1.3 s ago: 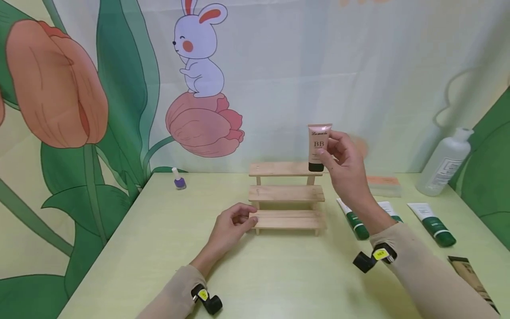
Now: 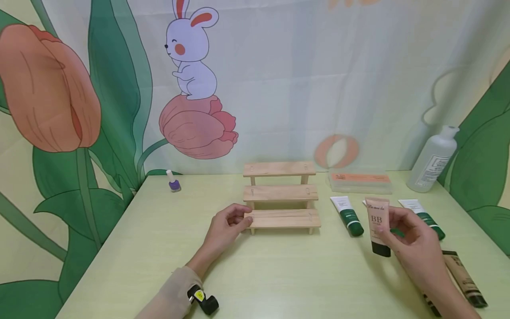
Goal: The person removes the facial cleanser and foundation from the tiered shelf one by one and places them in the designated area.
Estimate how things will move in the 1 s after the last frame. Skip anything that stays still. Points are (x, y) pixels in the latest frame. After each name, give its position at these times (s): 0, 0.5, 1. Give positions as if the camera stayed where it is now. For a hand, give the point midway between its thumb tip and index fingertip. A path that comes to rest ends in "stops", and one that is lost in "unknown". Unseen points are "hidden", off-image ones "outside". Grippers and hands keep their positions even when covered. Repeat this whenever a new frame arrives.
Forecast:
pink BB cream tube with black cap: (379, 227) (373, 262) hidden
right hand: (369, 213) (361, 242) unknown

